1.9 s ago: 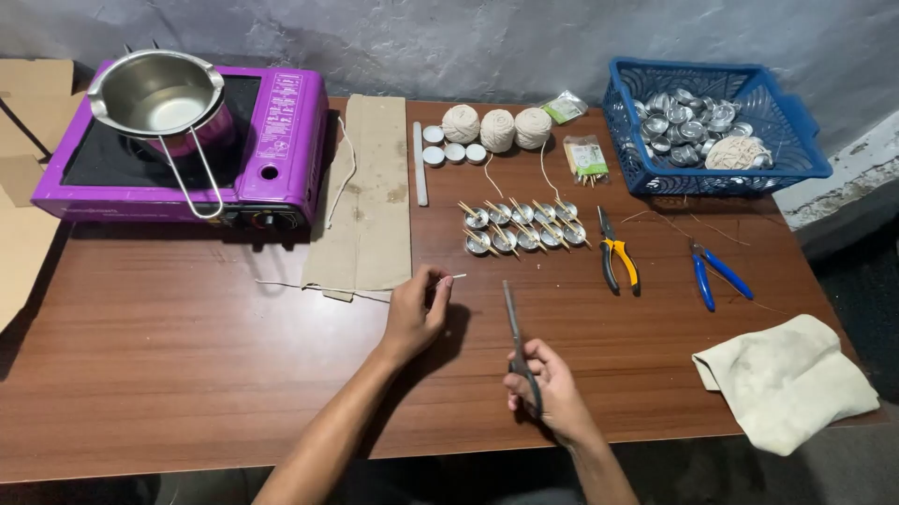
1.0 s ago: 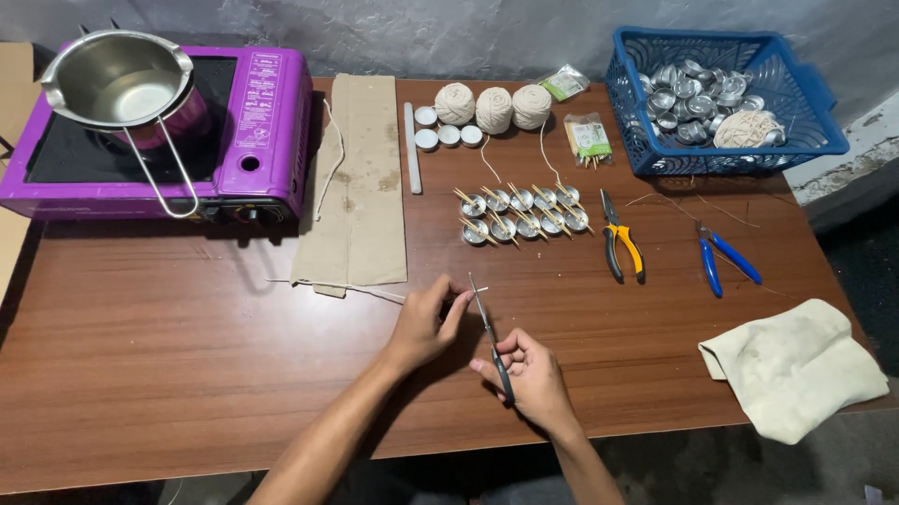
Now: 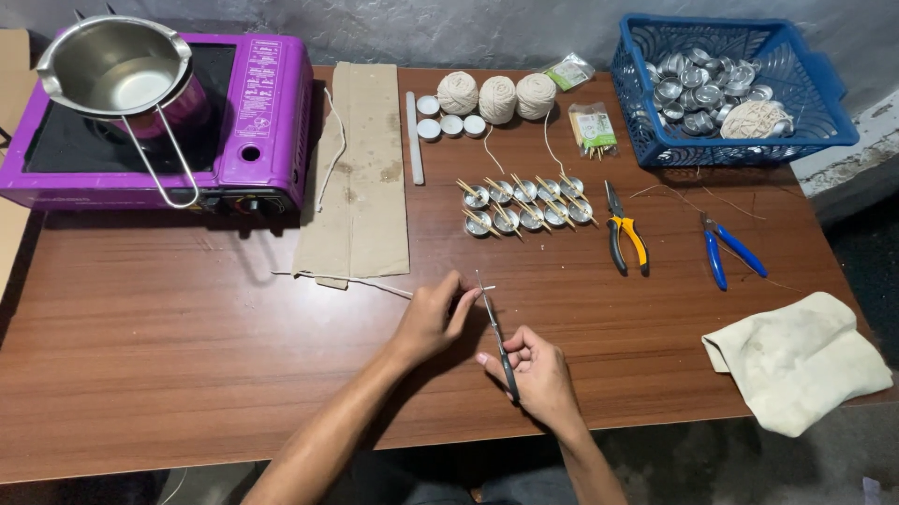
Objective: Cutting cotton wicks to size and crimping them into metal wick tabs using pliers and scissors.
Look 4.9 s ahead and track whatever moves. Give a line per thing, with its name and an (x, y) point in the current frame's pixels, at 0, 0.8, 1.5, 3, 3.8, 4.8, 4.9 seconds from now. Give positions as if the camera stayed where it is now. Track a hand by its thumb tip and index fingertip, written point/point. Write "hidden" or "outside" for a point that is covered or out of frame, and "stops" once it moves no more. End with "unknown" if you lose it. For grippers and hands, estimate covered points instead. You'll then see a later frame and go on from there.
black-handled scissors: (500, 339) (508, 342) (601, 305) (676, 259) stops
long waxed cotton wick: (379, 286) (390, 289) (296, 279) (272, 255) stops
pair of wooden toothpicks: hidden hidden hidden hidden (608, 164) (504, 286) (505, 288)
left hand: (476, 295)/(465, 299) (488, 300)/(478, 306) (423, 259)/(424, 251) (373, 238)/(380, 238) (371, 237)/(379, 236) (482, 294)/(491, 281) (483, 292)/(491, 283)
right hand: (478, 359)/(511, 360) (485, 351)/(518, 361) (576, 333)/(601, 315) (599, 164)/(606, 161) (610, 182)/(612, 184) (517, 293)/(524, 295) (517, 293)/(523, 295)

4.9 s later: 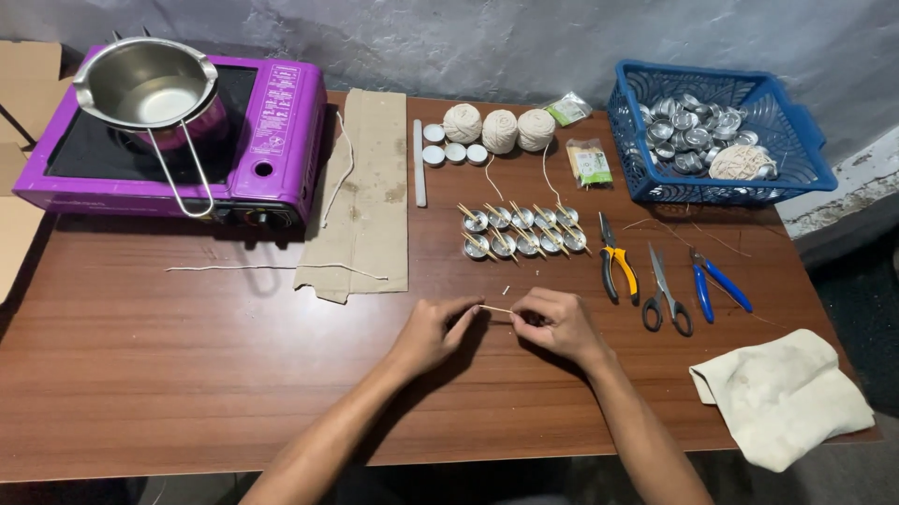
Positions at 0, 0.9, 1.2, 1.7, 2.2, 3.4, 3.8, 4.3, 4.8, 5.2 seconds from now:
short white wick piece: (506, 290) (506, 290) (506, 290) (506, 290) (506, 290) (510, 296) (499, 300) (493, 302) stops
pair of wooden toothpicks: (499, 310) (495, 305) (492, 305) (492, 303) (480, 289) (488, 298) stops
left hand: (477, 312)/(485, 304) (475, 319)/(486, 309) (473, 311)/(480, 309) (471, 309)/(476, 305) (461, 295)/(465, 292) (473, 301)/(476, 304) stops
right hand: (509, 316)/(515, 317) (509, 306)/(505, 304) (509, 305)/(505, 304) (511, 302)/(505, 300) (524, 288)/(516, 281) (515, 292)/(510, 292) (506, 302)/(500, 297) (495, 308)/(490, 294) (495, 309)/(488, 296) (487, 321)/(487, 290)

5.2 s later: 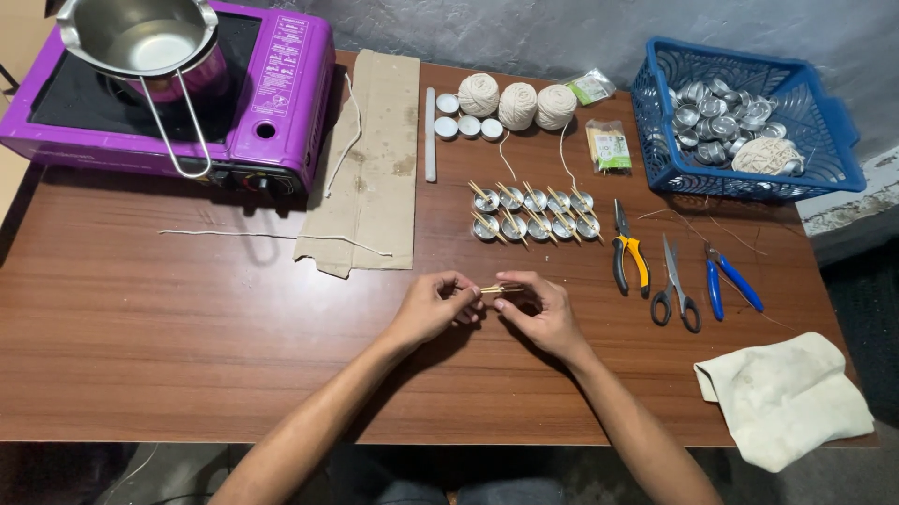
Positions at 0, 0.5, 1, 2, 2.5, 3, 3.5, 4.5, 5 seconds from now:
short white wick piece: (500, 289) (500, 290) (496, 292) (494, 296) (494, 298) (495, 301) stops
pair of wooden toothpicks: (499, 289) (496, 290) (494, 292) (493, 296) (494, 298) (495, 301) stops
left hand: (479, 290)/(480, 293) (478, 290)/(481, 294) (481, 292)/(482, 295) (490, 300)/(498, 297) (488, 314)/(491, 309) (486, 307)/(491, 311) (487, 321)/(484, 323) (485, 310)/(489, 316) (479, 314)/(484, 310)
right hand: (495, 307)/(496, 275) (498, 300)/(499, 289) (498, 293)/(495, 289) (496, 297)/(492, 291) (498, 298)/(494, 293) (497, 305)/(490, 294) (508, 312)/(497, 305) stops

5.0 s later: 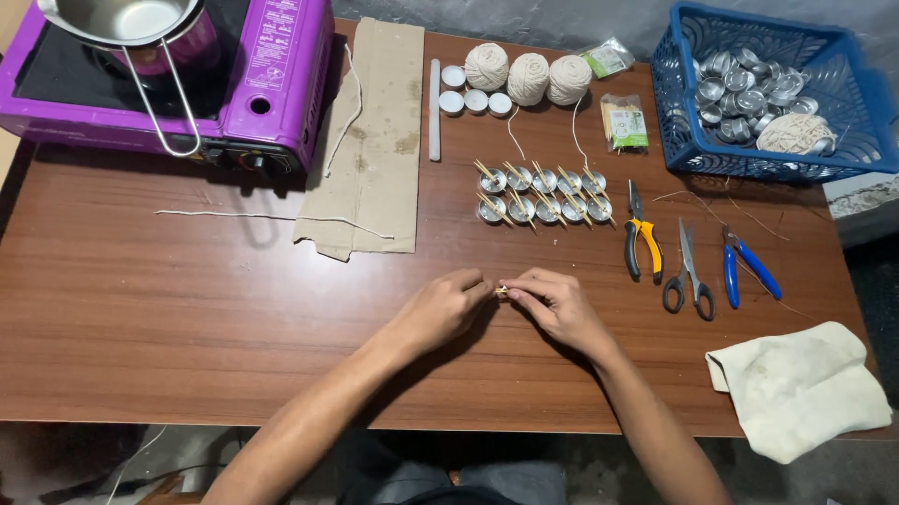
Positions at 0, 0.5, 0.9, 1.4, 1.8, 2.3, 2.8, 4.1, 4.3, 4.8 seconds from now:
short white wick piece: (501, 290) (501, 291) (499, 291) (502, 289) (501, 290) (501, 293) (501, 293) (496, 297) (496, 298) (483, 278)
pair of wooden toothpicks: (501, 290) (500, 290) (498, 291) (501, 289) (501, 290) (501, 293) (501, 293) (502, 297) (502, 298) (490, 276)
right hand: (511, 290)/(499, 285) (509, 294)/(500, 287) (510, 293)/(502, 289) (508, 289)/(504, 286) (508, 294)/(501, 289) (508, 296)/(501, 293) (507, 293)/(501, 290) outside outside (725, 260)/(698, 305)

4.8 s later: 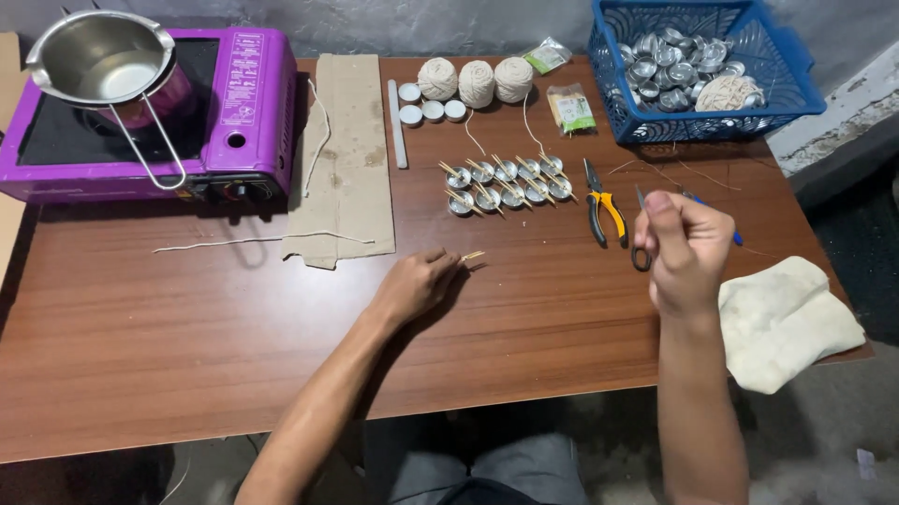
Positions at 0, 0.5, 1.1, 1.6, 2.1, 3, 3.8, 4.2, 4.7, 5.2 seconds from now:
short white wick piece: (462, 260) (460, 257) (459, 257) (465, 259) (464, 257) (461, 255) (478, 262) (478, 264) (482, 267) (486, 271)
pair of wooden toothpicks: (468, 257) (466, 255) (465, 255) (471, 258) (469, 255) (465, 253) (482, 261) (481, 264) (485, 267) (490, 268)
thin copper wire: (646, 164) (646, 164) (636, 176) (627, 186) (650, 210) (649, 212) (516, 275) (510, 276) stops
left hand: (462, 269)/(453, 271) (453, 266)/(452, 267) (454, 267)/(452, 266) (457, 271)/(456, 272) (456, 264)/(455, 270) (455, 262)/(456, 264) (474, 276)/(481, 271) (472, 278)/(477, 274) stops
right hand: (654, 194)/(643, 239) (627, 208)/(632, 219) (634, 172)/(632, 156) (632, 192)/(622, 187) (654, 208)/(650, 206) (651, 201)/(657, 201) (495, 271)/(492, 250) (495, 274)/(487, 255) (495, 275)/(485, 257) (498, 276)/(490, 265)

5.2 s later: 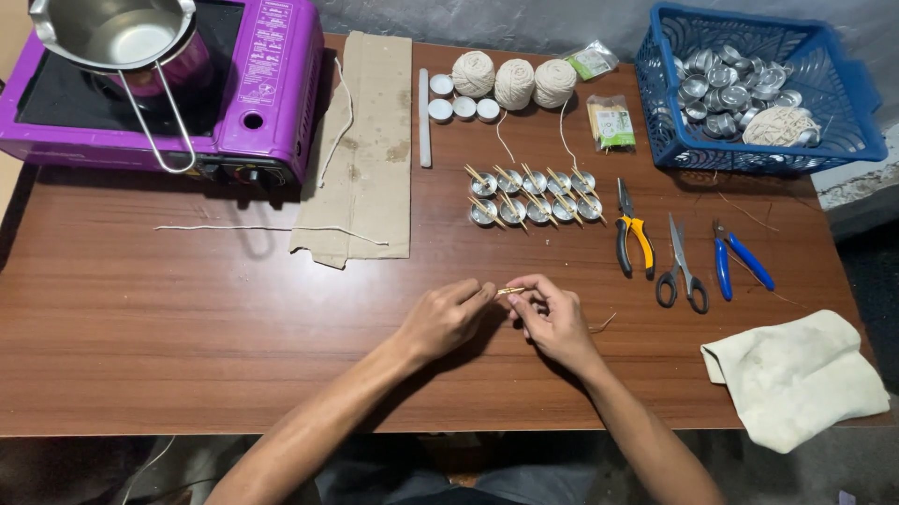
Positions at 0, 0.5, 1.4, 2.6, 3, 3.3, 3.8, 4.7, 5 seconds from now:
right hand: (513, 300)/(506, 288) (514, 298)/(506, 279) (516, 296)/(506, 282) (515, 300)/(516, 290) (514, 298)/(516, 290) (506, 303)/(507, 295) (509, 304)/(508, 298) (516, 309)/(512, 299) (517, 311)/(519, 307)

